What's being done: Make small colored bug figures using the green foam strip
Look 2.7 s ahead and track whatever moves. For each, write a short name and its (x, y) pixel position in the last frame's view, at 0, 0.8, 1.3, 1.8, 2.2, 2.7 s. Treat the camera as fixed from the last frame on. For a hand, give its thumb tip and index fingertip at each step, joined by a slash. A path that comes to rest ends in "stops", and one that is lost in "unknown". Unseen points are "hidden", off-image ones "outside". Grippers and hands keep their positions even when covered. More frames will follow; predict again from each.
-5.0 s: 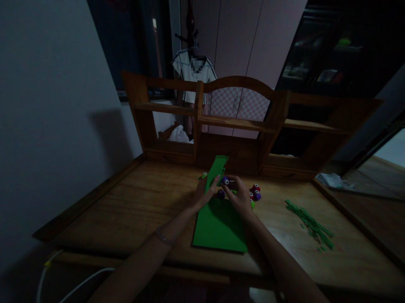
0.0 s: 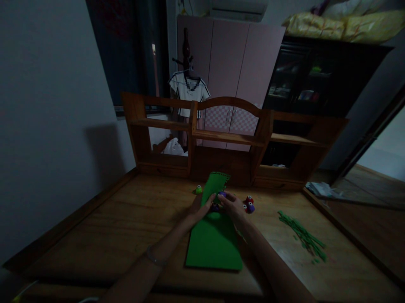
green sheet with punched edges: hidden hidden (212, 184) (204, 181) stops
right hand: (220, 196)/(219, 193) (222, 196)/(221, 196) (220, 197)/(219, 198) (226, 190)/(222, 193) (234, 186)/(226, 196) (228, 187)/(223, 198)

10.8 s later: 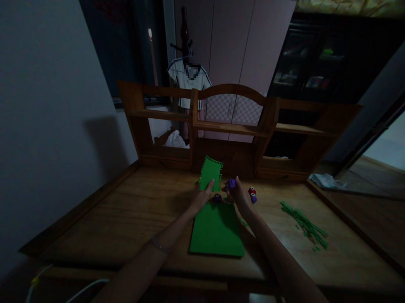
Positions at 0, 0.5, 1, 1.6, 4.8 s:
green sheet with punched edges: hidden hidden hidden (179, 172) (212, 173)
purple bug-shaped craft punch: (232, 183) (248, 177) (244, 184) (246, 185) hidden
green bug-shaped craft punch: (200, 181) (200, 181) (200, 181) (200, 181) (233, 181)
right hand: (238, 177)/(228, 184) (246, 178)/(248, 176) (241, 184)/(242, 183) (241, 185)/(243, 185) (231, 182)/(230, 181)

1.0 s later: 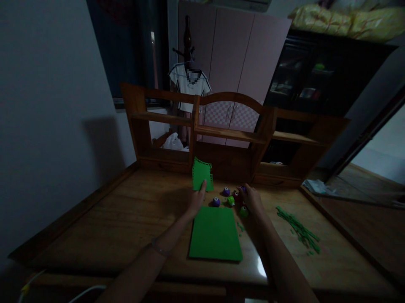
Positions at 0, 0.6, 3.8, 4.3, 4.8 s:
green sheet with punched edges: hidden (179, 175) (212, 178) (212, 179) (217, 180)
green bug-shaped craft punch: (200, 185) (200, 185) (233, 186) stops
right hand: (239, 189)/(240, 188) (239, 190)/(241, 189) (231, 186)/(229, 186) (234, 185)/(233, 185) (235, 185)/(234, 185)

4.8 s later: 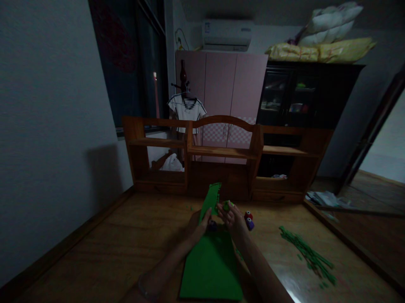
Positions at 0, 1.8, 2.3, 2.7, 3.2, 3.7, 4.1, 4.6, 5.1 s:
green bug-shaped craft punch: (227, 207) (218, 209) stops
left hand: (210, 209)/(210, 221) (209, 209)/(210, 213) (209, 207)/(212, 212) unknown
right hand: (229, 205)/(228, 204) (220, 215)/(220, 208) (220, 216)/(219, 207) (216, 214)/(216, 207) stops

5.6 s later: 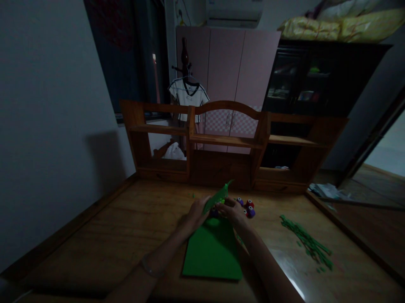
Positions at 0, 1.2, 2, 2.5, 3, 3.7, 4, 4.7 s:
green sheet with punched edges: (216, 197) (216, 190) (207, 184) stops
left hand: (213, 205)/(216, 200) (215, 200)/(217, 203) (209, 196)/(208, 210) stops
right hand: (218, 205)/(218, 199) (218, 202)/(218, 203) (225, 195)/(222, 198) (232, 192)/(227, 198) (231, 192)/(225, 196) (228, 196)/(226, 192) (228, 195)/(226, 192) (227, 193)/(226, 203)

